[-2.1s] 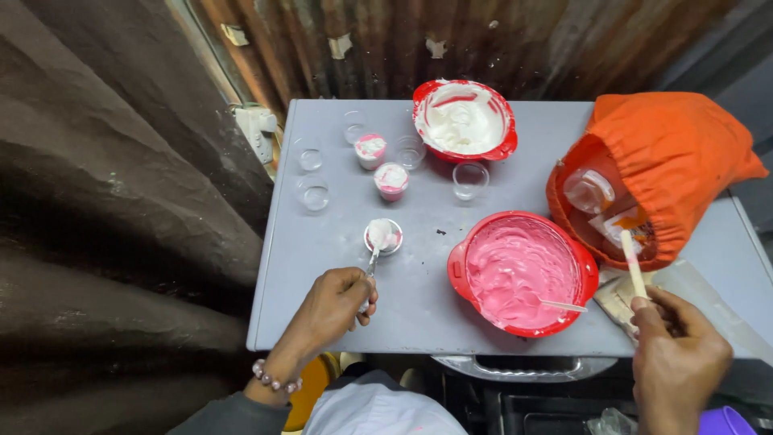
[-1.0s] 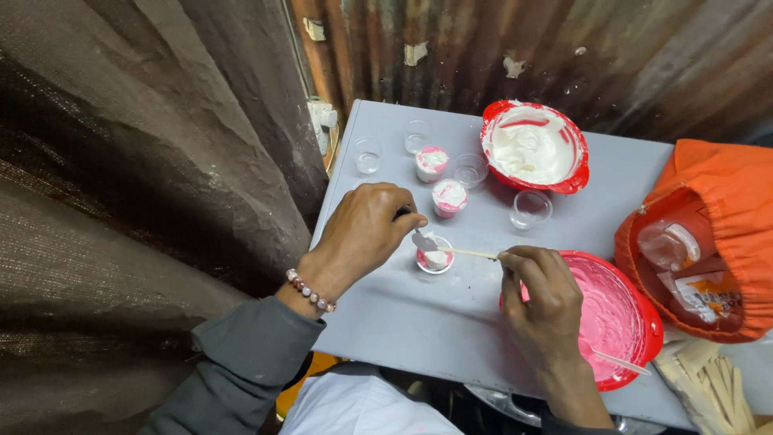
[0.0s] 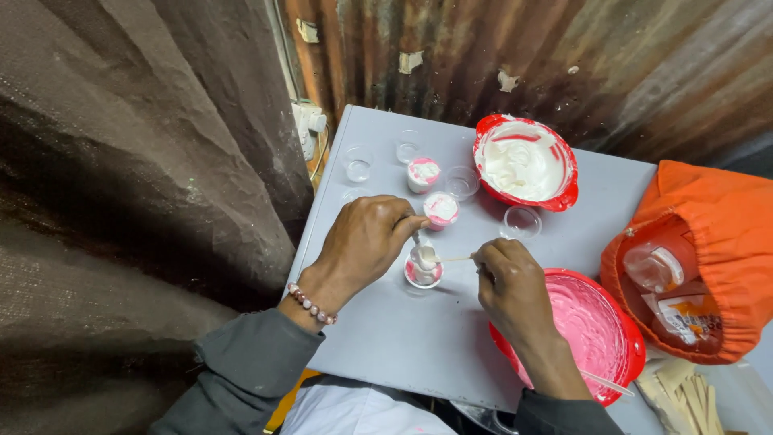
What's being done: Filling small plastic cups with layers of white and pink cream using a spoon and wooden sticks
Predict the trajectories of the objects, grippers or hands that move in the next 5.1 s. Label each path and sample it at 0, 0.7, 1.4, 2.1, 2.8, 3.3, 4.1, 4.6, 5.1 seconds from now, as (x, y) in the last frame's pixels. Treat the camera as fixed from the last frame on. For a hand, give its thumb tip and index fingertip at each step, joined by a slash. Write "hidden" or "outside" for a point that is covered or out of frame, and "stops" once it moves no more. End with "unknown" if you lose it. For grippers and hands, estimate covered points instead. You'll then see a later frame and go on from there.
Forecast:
metal spoon: (419, 238) (415, 237) (413, 236) (403, 244) (394, 244) (385, 231) (380, 211) (390, 219) (391, 219)
wooden stick: (457, 259) (449, 249) (446, 256) (453, 269) (441, 285) (446, 280) (447, 281) (460, 277) (456, 270)
left hand: (425, 218)/(408, 233) (422, 218)/(405, 236) (419, 219)/(406, 238) (399, 236)/(396, 239) (386, 239)/(388, 244) (371, 225)/(379, 229) (365, 205)/(372, 209) (372, 213)/(380, 215) (371, 215)/(379, 213)
right hand: (486, 267)/(477, 265) (482, 255)/(473, 258) (484, 262)/(477, 264) (468, 302)/(468, 300) (450, 304)/(448, 304) (456, 300)/(453, 301) (453, 307)/(456, 309) (475, 304)/(473, 303) (475, 302)/(471, 296)

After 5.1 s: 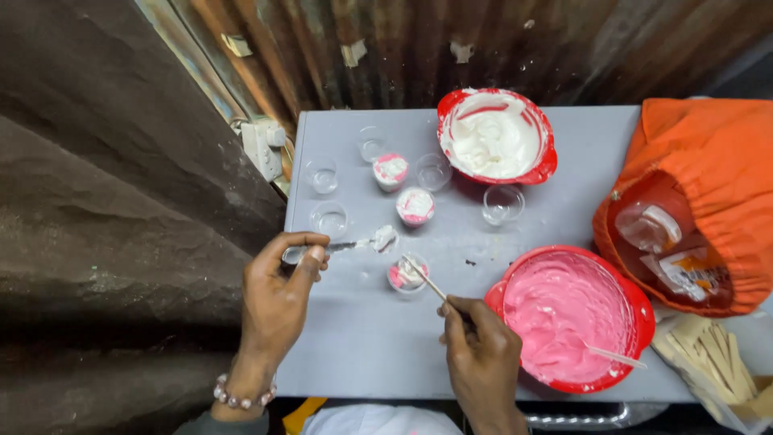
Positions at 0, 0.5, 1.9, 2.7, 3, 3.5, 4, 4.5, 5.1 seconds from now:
metal spoon: (341, 247) (360, 241) (365, 234) (368, 238) (368, 238) (368, 236) (448, 193) (526, 151) (510, 155)
wooden stick: (426, 279) (547, 302) (625, 317) (629, 319) (638, 319) stops
left hand: (318, 248)/(327, 243) (339, 243)/(348, 233) (341, 231)/(345, 223) (342, 236)/(350, 228) (342, 235)/(350, 229) (344, 233)/(352, 227) (482, 206)/(474, 215) (430, 104)/(432, 96) (452, 135)/(440, 130)
right hand: (451, 309)/(446, 303) (582, 335)/(591, 326) (650, 350)/(657, 344) (649, 358)/(651, 350) (643, 359)/(650, 349) (662, 359)/(667, 352) (485, 247)/(483, 181) (535, 150)/(530, 143) (528, 164)/(512, 158)

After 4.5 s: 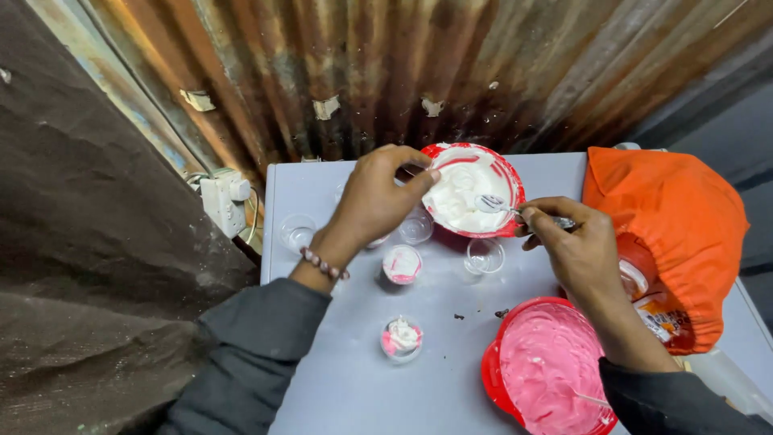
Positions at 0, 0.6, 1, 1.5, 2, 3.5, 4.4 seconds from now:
metal spoon: (522, 214) (495, 207) (492, 225) (486, 224) (471, 311) (436, 369) (443, 363)
small plastic cup of pink and white cream: (402, 340) (402, 340) (402, 340) (402, 340) (402, 340) (396, 330) (384, 328)
left hand: (433, 174)/(432, 163) (449, 198)/(432, 188) (445, 213)/(419, 187) (431, 215)/(426, 194) (367, 359)/(377, 312) (416, 349)/(386, 310) (400, 358)/(390, 304)
right hand: (530, 214)/(524, 206) (513, 217)/(496, 209) (493, 226)/(485, 219) (490, 231)/(485, 219) (488, 343)/(479, 321) (463, 402)/(451, 382) (470, 403)/(459, 383)

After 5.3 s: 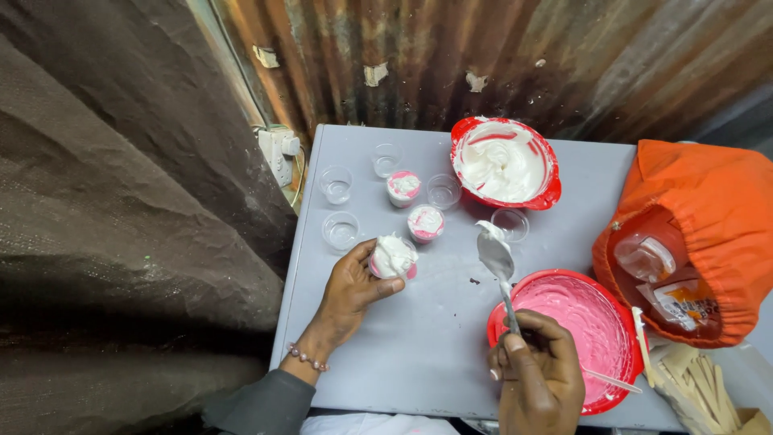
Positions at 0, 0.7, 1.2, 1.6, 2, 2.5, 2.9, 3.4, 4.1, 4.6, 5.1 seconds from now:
metal spoon: (505, 292) (501, 306) (500, 304) (482, 311) (464, 304) (459, 289) (459, 293) (452, 296) (449, 292) (456, 293) (472, 296)
small plastic cup of pink and white cream: (393, 261) (428, 294) (420, 294) (409, 288) (417, 276) (427, 277) (422, 271) (419, 270) (413, 262) (407, 256) (406, 253)
left hand: (403, 283)/(396, 243) (411, 323)/(406, 268) (427, 313)/(412, 277) (420, 304)/(405, 272) (431, 296)/(417, 265) (440, 297)/(429, 266) (437, 291)/(425, 263) (439, 290)/(422, 258) (430, 283)/(420, 256) (428, 274)/(410, 248) (426, 272)/(410, 250)
right hand: (514, 338)/(518, 318) (513, 345)/(515, 327) (514, 344)/(517, 329) (493, 347)/(494, 331) (469, 339)/(472, 324) (462, 321)/(466, 307) (464, 327)/(466, 314) (464, 328)/(462, 314) (463, 326)/(458, 308) (468, 330)/(463, 310) (489, 334)/(481, 316)

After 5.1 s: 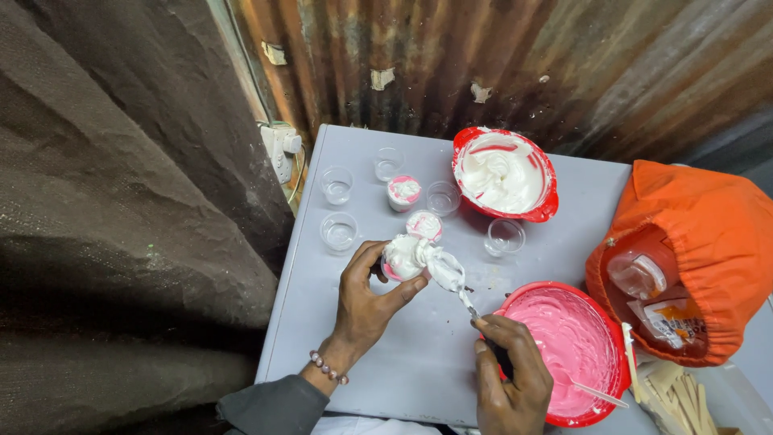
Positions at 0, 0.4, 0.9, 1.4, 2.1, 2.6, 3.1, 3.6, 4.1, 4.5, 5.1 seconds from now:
metal spoon: (469, 304) (473, 300) (461, 302) (492, 301) (493, 315) (459, 323) (438, 331) (438, 322) (435, 315) (436, 330) (456, 329)
small plastic cup of pink and white cream: (405, 259) (400, 255) (400, 255) (395, 261) (404, 293) (404, 303) stops
left hand: (424, 278)/(408, 256) (419, 277)/(397, 246) (422, 274)/(395, 243) (411, 282)/(390, 248) (409, 313)/(392, 280) (417, 333)/(380, 297) (406, 324)/(395, 286) (412, 323)/(391, 289) (412, 322)/(390, 289) (421, 332)/(387, 292) (428, 337)/(388, 289)
right hand: (483, 343)/(476, 325) (501, 338)/(484, 326) (497, 333)/(476, 309) (517, 328)/(507, 313) (510, 346)/(507, 324) (478, 355)/(470, 334) (462, 361)/(449, 339) (456, 350)/(446, 328) (453, 340)/(440, 320) (458, 356)/(443, 334) (469, 361)/(468, 337)

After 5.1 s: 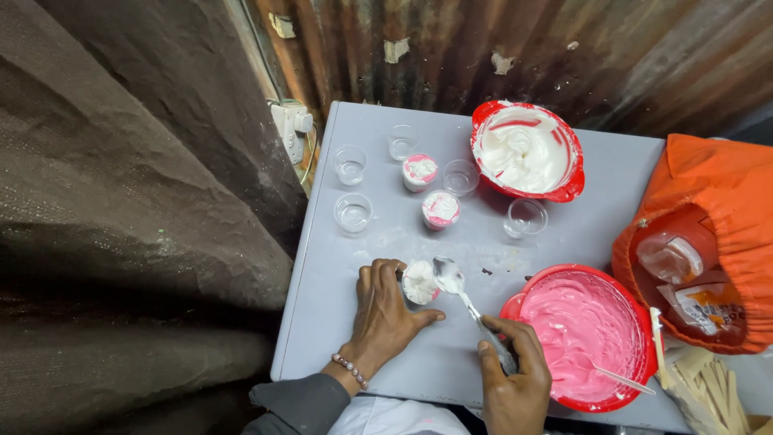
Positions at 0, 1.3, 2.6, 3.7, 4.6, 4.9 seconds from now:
metal spoon: (473, 313) (485, 314) (502, 312) (514, 314) stops
small plastic cup of pink and white cream: (420, 283) (416, 281) (407, 245) (424, 262) (420, 250) (422, 254)
left hand: (443, 320)/(403, 271) (431, 300)/(404, 242) (412, 256)/(411, 231) (428, 278)/(419, 223) (441, 262)/(407, 207) (441, 272)/(411, 211)
right hand: (486, 345)/(485, 321) (494, 345)/(497, 323) (508, 343)/(514, 321) (522, 348)/(527, 327) (527, 345)/(534, 323) (522, 342)/(526, 320)

